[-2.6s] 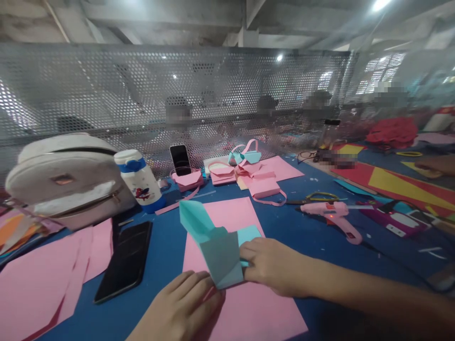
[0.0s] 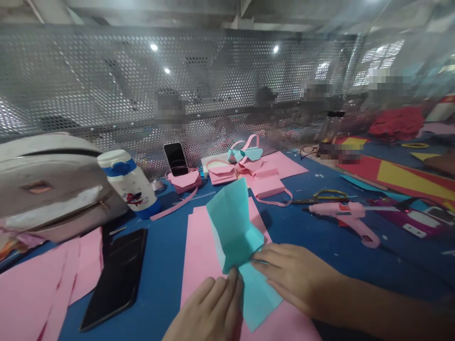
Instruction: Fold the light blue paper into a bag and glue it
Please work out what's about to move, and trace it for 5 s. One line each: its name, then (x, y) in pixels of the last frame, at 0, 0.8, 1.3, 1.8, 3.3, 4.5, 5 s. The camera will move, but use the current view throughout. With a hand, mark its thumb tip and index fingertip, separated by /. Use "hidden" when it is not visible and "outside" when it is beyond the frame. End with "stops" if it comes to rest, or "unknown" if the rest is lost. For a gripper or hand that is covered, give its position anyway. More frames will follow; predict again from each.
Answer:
light blue folded paper: (240, 251) (238, 244) (238, 245) (238, 245) (244, 246) (235, 242) (217, 231)
left hand: (236, 310)/(242, 281) (254, 300)/(256, 274) (244, 294)/(253, 271) (255, 311)/(251, 277) (255, 309)/(254, 278) (239, 284)/(247, 274) (225, 268)/(236, 255)
right hand: (266, 277)/(250, 269) (264, 262)/(253, 241) (264, 265)/(250, 250) (265, 274)/(247, 253) (265, 271)/(252, 254) (253, 313)/(248, 276) (244, 280)/(243, 262)

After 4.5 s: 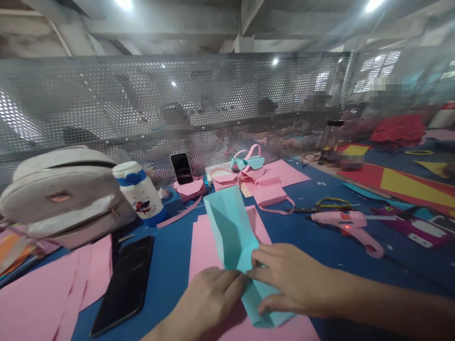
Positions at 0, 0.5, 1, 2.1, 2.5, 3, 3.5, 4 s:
light blue folded paper: (239, 249) (221, 238) (222, 226) (234, 239) (236, 238) (232, 235) (225, 234) (235, 224)
left hand: (243, 291)/(251, 282) (230, 274)/(240, 262) (215, 247)/(215, 223) (222, 262)/(227, 243) (222, 261)/(229, 246) (228, 266)/(230, 255) (221, 258)/(226, 239) (215, 248)/(208, 248)
right hand: (257, 321)/(253, 284) (248, 287)/(247, 269) (250, 241)/(228, 237) (267, 306)/(226, 269) (258, 306)/(220, 270) (244, 265)/(229, 276) (241, 256)/(240, 259) (250, 253)/(234, 261)

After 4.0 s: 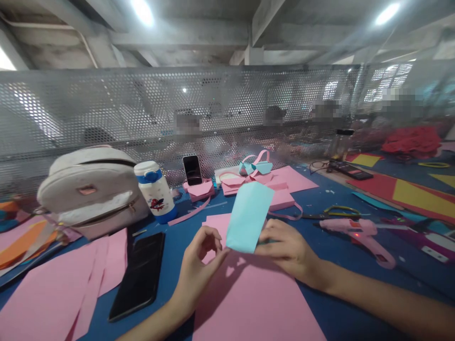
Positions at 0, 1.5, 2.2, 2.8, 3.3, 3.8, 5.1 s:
light blue folded paper: (247, 223) (243, 234) (248, 235) (245, 239) (250, 237) (238, 231) (235, 231)
left hand: (227, 245)/(221, 244) (233, 263)/(228, 268) (234, 262)/(231, 266) (236, 263)/(242, 263) (238, 263)/(247, 267) (234, 255)/(243, 263) (233, 258)/(239, 270)
right hand: (262, 250)/(246, 257) (247, 263)/(253, 266) (251, 264)/(247, 264) (246, 269)/(236, 267) (248, 271)/(239, 273) (247, 271)/(248, 256) (252, 261)/(254, 255)

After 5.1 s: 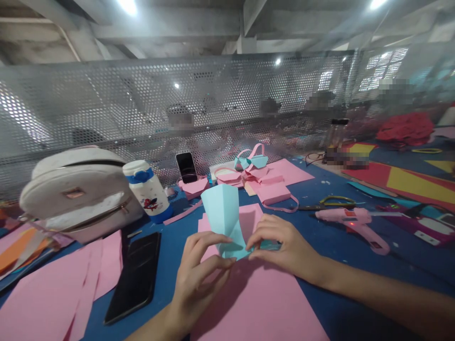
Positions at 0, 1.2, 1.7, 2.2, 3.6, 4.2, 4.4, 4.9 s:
light blue folded paper: (229, 227) (228, 232) (226, 245) (229, 246) (215, 248) (227, 240) (224, 234) (222, 233)
pink hot glue gun: (353, 220) (353, 220) (353, 220) (353, 220) (353, 220) (353, 220) (353, 220) (339, 229)
left hand: (227, 255)/(233, 267) (239, 268)/(218, 205) (230, 275)/(234, 274) (233, 272)/(234, 266) (196, 216)/(193, 221) (196, 227)/(198, 234) (200, 227)/(192, 237) (191, 221)/(193, 221)
right hand: (246, 257)/(248, 251) (256, 244)/(251, 251) (255, 251)/(249, 258) (256, 256)/(249, 262) (252, 262)/(246, 268) (360, 280)/(361, 286) (385, 248)/(385, 243) (331, 243)/(326, 245)

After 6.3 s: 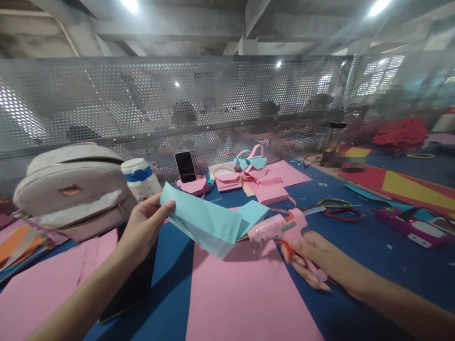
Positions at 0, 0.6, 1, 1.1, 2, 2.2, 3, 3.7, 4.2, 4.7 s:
pink hot glue gun: (286, 230) (283, 230) (280, 233) (279, 233) (277, 234) (277, 234) (281, 234) (286, 231) (290, 228) (293, 226)
left hand: (179, 201)/(181, 195) (180, 200)/(180, 195) (180, 201)/(177, 197) (180, 201)/(177, 199) (179, 201)/(178, 200) (179, 201)/(177, 201) (178, 202)/(175, 203) stops
right hand: (285, 236)/(289, 260) (284, 234)/(290, 263) (282, 236)/(292, 268) (281, 235)/(292, 268) (279, 236)/(300, 271) (279, 239)/(301, 271) (283, 236)/(304, 271) (289, 235)/(305, 264) (292, 232)/(311, 264) (294, 231)/(314, 263)

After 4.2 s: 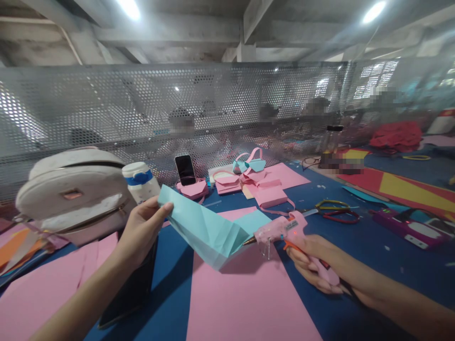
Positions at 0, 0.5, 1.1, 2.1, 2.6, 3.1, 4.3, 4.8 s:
pink hot glue gun: (288, 230) (291, 228) (294, 228) (296, 228) (295, 228) (298, 229) (332, 207) (344, 227)
right hand: (290, 234)/(309, 265) (292, 233)/(312, 264) (294, 234)/(313, 264) (296, 238)/(317, 266) (294, 237)/(315, 266) (294, 238)/(316, 268) (326, 216)/(334, 231) (346, 233)/(341, 238)

